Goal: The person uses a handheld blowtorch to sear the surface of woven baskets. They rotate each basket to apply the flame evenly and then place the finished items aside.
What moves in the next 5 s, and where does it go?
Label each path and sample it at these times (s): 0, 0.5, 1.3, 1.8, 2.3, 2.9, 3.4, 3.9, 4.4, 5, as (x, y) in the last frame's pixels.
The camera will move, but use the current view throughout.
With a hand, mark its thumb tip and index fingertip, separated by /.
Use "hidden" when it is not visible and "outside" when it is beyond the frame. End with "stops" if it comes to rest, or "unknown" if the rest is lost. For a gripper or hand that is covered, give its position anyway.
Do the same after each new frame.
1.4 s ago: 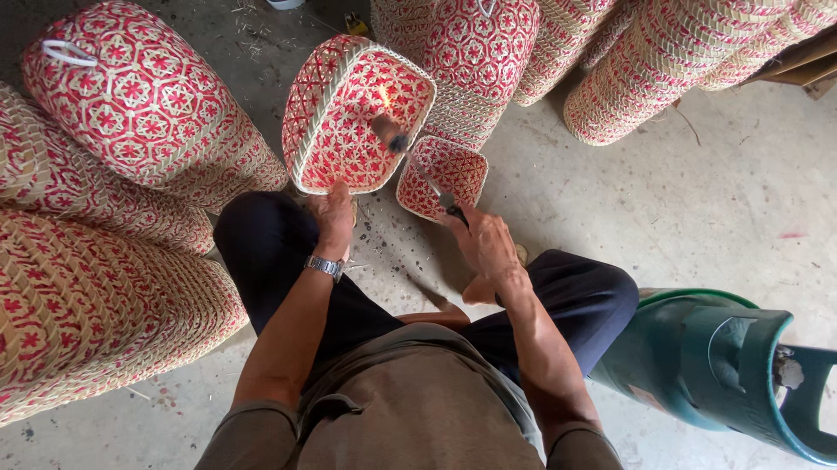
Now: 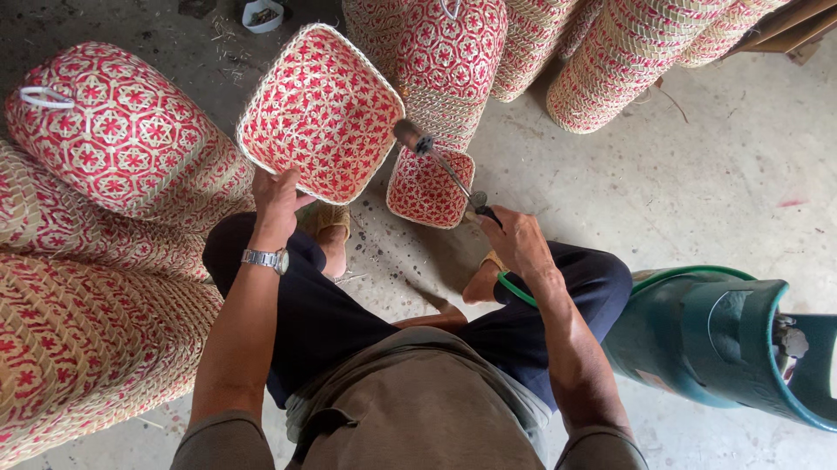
square red and cream woven basket: (320, 114) (330, 128) (340, 157) (349, 164) (366, 158) (393, 143) (437, 175) (398, 159) (359, 109) (356, 110)
handheld gas blowtorch: (451, 172) (456, 165) (451, 151) (447, 151) (442, 153) (502, 124) (522, 96) (485, 124) (410, 181) (393, 169)
left hand: (297, 169)/(286, 150) (291, 157)/(287, 149) (297, 160)/(291, 151) (305, 164)/(303, 156) (325, 167)/(320, 154) (366, 196)/(366, 178) (350, 192)/(327, 173) (335, 183)/(338, 171) (320, 177)/(298, 153) (329, 182)/(303, 162)
right hand: (481, 219)/(490, 220) (486, 219)/(490, 218) (480, 200)/(491, 223) (472, 197)/(475, 200) (471, 204)/(474, 199) (470, 188)/(491, 208) (504, 168)/(517, 181) (503, 188)/(503, 189) (441, 223)/(447, 210) (420, 211)/(431, 199)

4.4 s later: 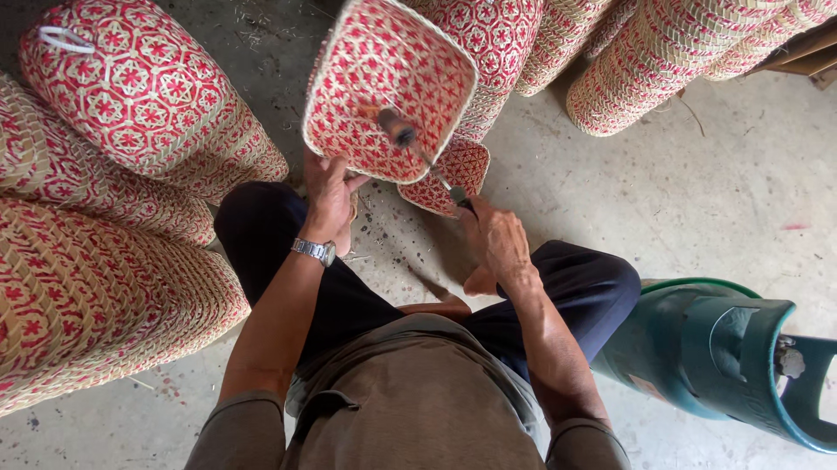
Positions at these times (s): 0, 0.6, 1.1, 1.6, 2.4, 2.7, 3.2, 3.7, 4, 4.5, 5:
square red and cream woven basket: (388, 89) (385, 90) (347, 77) (325, 71) (351, 70) (356, 79) (370, 98) (371, 111) (390, 120) (404, 117) (395, 124)
handheld gas blowtorch: (433, 167) (420, 153) (417, 164) (452, 175) (496, 148) (501, 149) (498, 135) (489, 144) (472, 137) (454, 149) (460, 147)
left hand: (343, 154)/(321, 128) (350, 161)/(325, 137) (329, 155)/(294, 132) (316, 150)/(282, 128) (309, 139)/(290, 109) (303, 128)/(297, 106) (312, 122)/(307, 93) (319, 123)/(310, 98) (335, 127)/(333, 106) (348, 126)/(344, 106) (342, 129)/(341, 112)
right hand: (460, 212)/(467, 200) (443, 198)/(454, 187) (447, 209)/(454, 199) (486, 222)/(491, 213) (519, 202)/(520, 202) (527, 198)/(524, 202) (521, 187)/(522, 198) (512, 193)/(515, 200) (495, 189)/(500, 189) (474, 192)/(479, 184) (481, 198)/(484, 199)

